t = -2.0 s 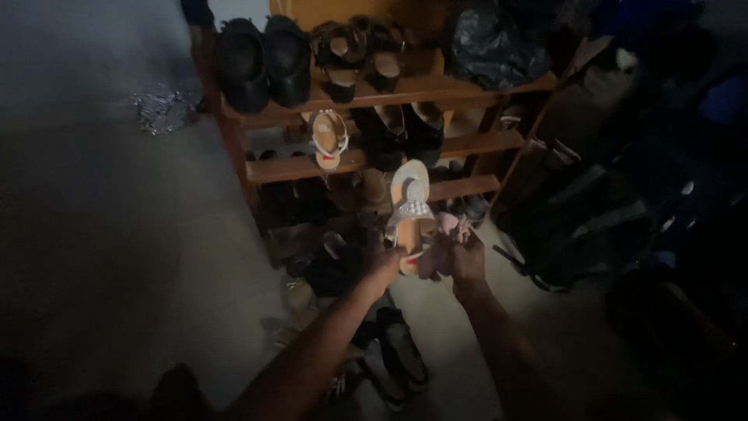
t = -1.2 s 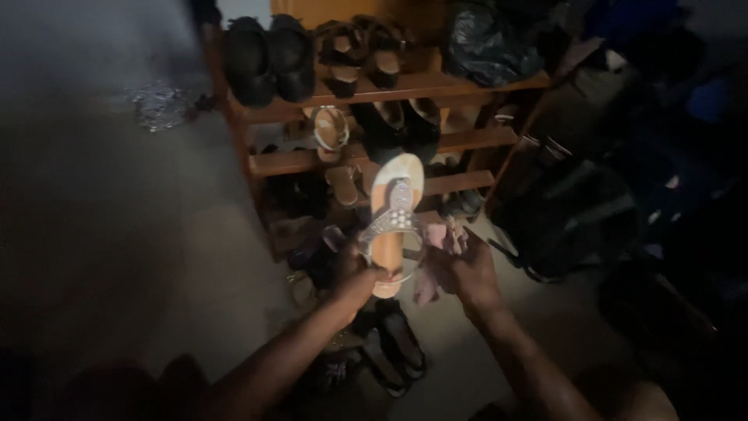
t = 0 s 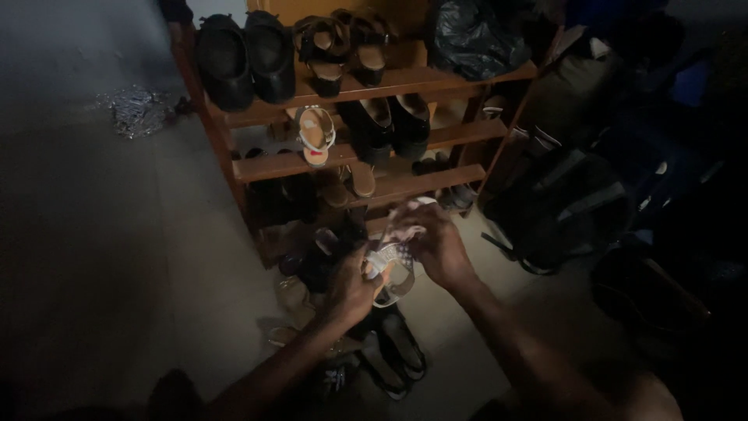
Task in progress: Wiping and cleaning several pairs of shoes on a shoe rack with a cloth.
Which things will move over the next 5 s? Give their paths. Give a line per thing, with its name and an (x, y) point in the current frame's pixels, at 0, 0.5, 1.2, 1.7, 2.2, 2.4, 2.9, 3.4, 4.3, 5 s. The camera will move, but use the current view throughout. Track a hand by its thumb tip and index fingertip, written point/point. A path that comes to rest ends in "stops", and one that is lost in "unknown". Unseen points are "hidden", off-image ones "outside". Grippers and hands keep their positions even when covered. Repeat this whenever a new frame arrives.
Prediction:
white beaded sandal: (393, 253) (396, 253) (396, 256) (407, 254) (415, 263) (420, 269) (415, 285) (416, 297) (409, 289) (406, 278)
pink cloth: (409, 219) (430, 218) (398, 230) (443, 217) (445, 226) (444, 218) (424, 248) (406, 265) (396, 265) (417, 243)
left hand: (386, 275)/(377, 247) (385, 275)/(385, 240) (378, 277)/(382, 242) (395, 275)/(392, 247) (407, 282)/(399, 260) (408, 290)/(400, 272) (409, 298)/(400, 288) (420, 308)/(412, 301) (409, 299)/(401, 298) (399, 294)/(394, 276)
right hand: (413, 241)/(402, 225) (422, 216)/(426, 205) (403, 253)/(389, 225) (441, 209)/(441, 199) (443, 218)/(450, 211) (446, 214)/(445, 202) (418, 245)/(418, 239) (405, 268)/(396, 265) (398, 270)/(393, 262) (421, 235)/(420, 242)

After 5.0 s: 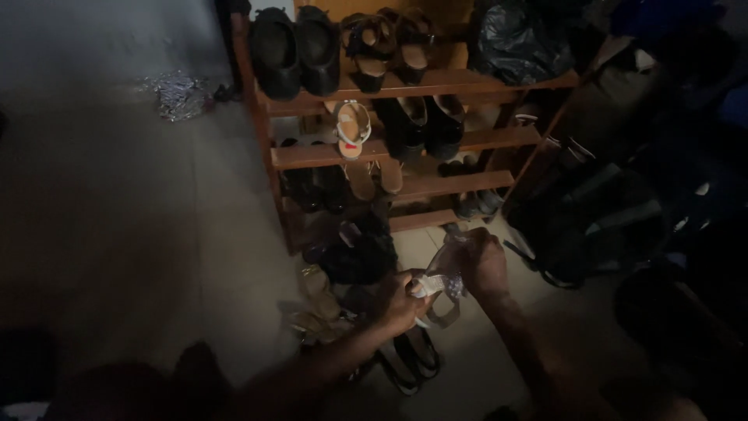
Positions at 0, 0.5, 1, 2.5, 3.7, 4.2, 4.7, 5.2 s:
white beaded sandal: (439, 282) (436, 264) (427, 263) (408, 273) (425, 278) (424, 269) (432, 279) (427, 283)
pink cloth: (453, 248) (486, 227) (465, 245) (429, 254) (449, 243) (456, 258) (459, 240) (443, 242)
left hand: (431, 297)/(427, 278) (416, 280)/(413, 269) (410, 272)/(405, 271) (403, 268)/(407, 267) (417, 279)/(410, 258) (415, 273)/(410, 259) (425, 281)/(427, 280) (417, 285)/(421, 272)
right hand: (459, 240)/(456, 247) (493, 225)/(488, 221) (462, 245)/(454, 238) (435, 258)/(422, 244) (435, 242)/(429, 232) (443, 262)/(438, 251) (472, 244)/(446, 238) (455, 267)/(437, 243)

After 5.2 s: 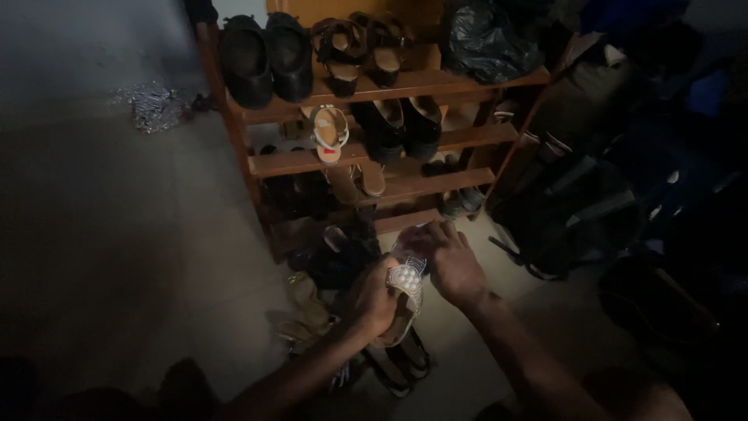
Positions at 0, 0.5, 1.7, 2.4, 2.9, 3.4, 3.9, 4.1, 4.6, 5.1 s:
white beaded sandal: (406, 282) (398, 272) (402, 264) (391, 255) (399, 280) (401, 279) (399, 286) (398, 287) (397, 284) (402, 268)
pink cloth: (418, 240) (427, 255) (438, 282) (417, 248) (415, 241) (421, 240) (411, 246) (409, 251) (411, 245) (437, 252)
left hand: (396, 284)/(399, 271) (392, 273)/(390, 266) (399, 270)/(394, 256) (376, 254)/(371, 242) (395, 275)/(395, 273) (381, 278)/(385, 269) (387, 294)/(392, 281) (390, 289)/(395, 279) (393, 286)/(396, 276) (388, 272)/(385, 253)
right hand: (432, 264)/(413, 241) (411, 269)/(413, 248) (423, 248)/(424, 236) (417, 262)/(408, 248) (433, 233)/(414, 232) (433, 236)/(421, 235) (417, 245)/(404, 238) (408, 257)/(400, 253) (402, 255)/(402, 248) (443, 251)/(437, 235)

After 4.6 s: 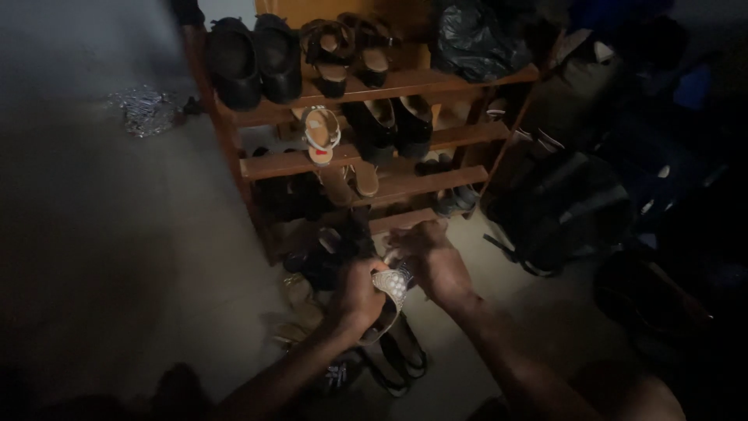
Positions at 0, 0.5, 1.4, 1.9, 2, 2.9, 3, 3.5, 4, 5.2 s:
white beaded sandal: (390, 284) (396, 268) (387, 282) (377, 262) (376, 267) (354, 279) (352, 281) (356, 282) (366, 292) (374, 300)
pink cloth: (403, 244) (430, 251) (388, 257) (391, 254) (394, 252) (388, 252) (375, 265) (397, 256) (394, 254) (416, 237)
left hand: (386, 286)/(389, 276) (382, 272)/(378, 254) (381, 275)/(385, 269) (365, 264)/(374, 258) (371, 262)/(366, 252) (380, 276)/(359, 276) (379, 282)/(359, 268) (376, 264)/(361, 259) (376, 268)/(365, 253) (382, 264)/(375, 278)
right hand: (394, 255)/(395, 248) (436, 250)/(429, 235) (389, 267)/(382, 257) (387, 277)/(389, 241) (391, 269)/(395, 244) (395, 275)/(385, 257) (384, 280)/(374, 258) (393, 265)/(397, 255) (404, 262)/(395, 234) (401, 243)/(420, 230)

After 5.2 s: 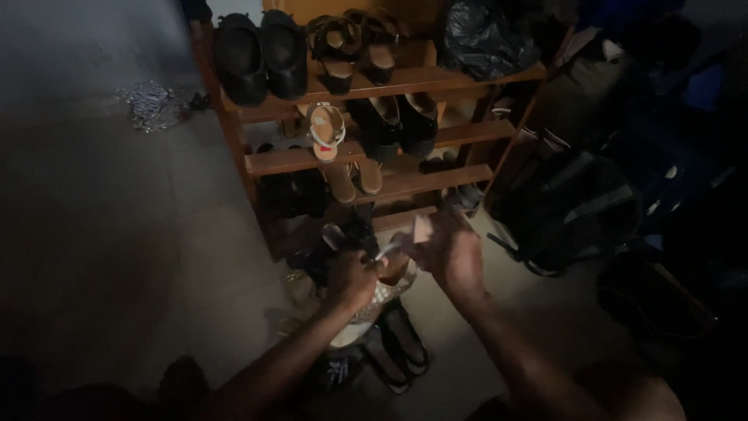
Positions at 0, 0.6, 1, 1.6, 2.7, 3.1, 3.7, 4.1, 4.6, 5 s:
white beaded sandal: (376, 297) (381, 290) (374, 294) (382, 292) (380, 301) (395, 301) (394, 305) (399, 307) stops
pink cloth: (418, 234) (397, 256) (395, 247) (393, 258) (421, 232) (392, 254) (404, 237) (416, 237) (403, 237) (395, 246)
left hand: (385, 261)/(377, 275) (379, 260)/(373, 258) (376, 254)/(375, 266) (381, 270)/(374, 275) (367, 254)/(374, 265) (374, 259)/(379, 274) (369, 255)/(384, 261) (370, 253)/(390, 260) (397, 270)/(386, 264) (401, 281)/(393, 246)
right hand: (403, 240)/(422, 227) (399, 267)/(399, 247) (389, 256)/(395, 223) (391, 272)/(398, 247) (425, 234)/(425, 213) (388, 263)/(391, 243) (413, 244)/(411, 227) (410, 241)/(421, 225) (408, 236)/(408, 229) (415, 256)/(408, 227)

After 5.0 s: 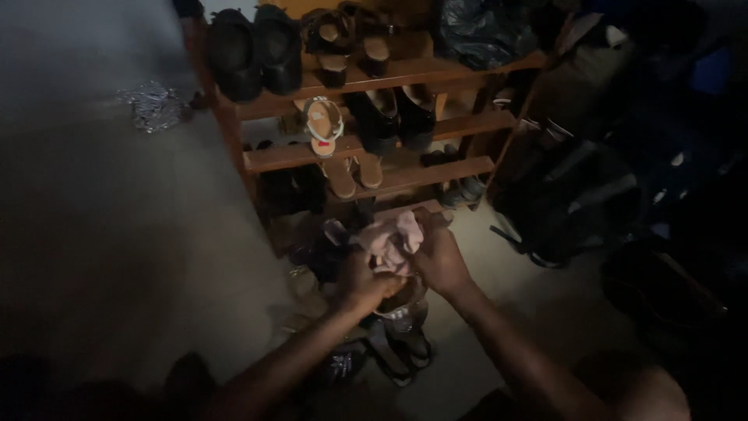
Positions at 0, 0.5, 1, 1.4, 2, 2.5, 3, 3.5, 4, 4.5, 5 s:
white beaded sandal: (400, 302) (389, 282) (381, 294) (380, 267) (383, 258) (378, 258) (376, 246) (383, 250) (377, 244) stops
pink cloth: (394, 240) (408, 249) (387, 251) (403, 250) (428, 233) (410, 241) (417, 234) (422, 229) stops
left hand: (401, 275)/(392, 240) (390, 264)/(385, 260) (390, 276)/(383, 270) (385, 270)/(382, 252) (387, 262)/(385, 245) (384, 265)/(383, 240) (374, 248)/(364, 224) (382, 251)/(370, 228) (381, 246)/(374, 226) (375, 244)/(368, 224) (375, 240)/(370, 223)
right hand: (414, 249)/(407, 220) (401, 246)/(399, 243) (392, 253)/(385, 238) (396, 248)/(394, 240) (432, 218)/(422, 227) (401, 244)/(398, 240) (414, 236)/(414, 235) (415, 232)/(410, 222) (407, 237)/(399, 220) (407, 239)/(408, 215) (406, 233)/(406, 213)

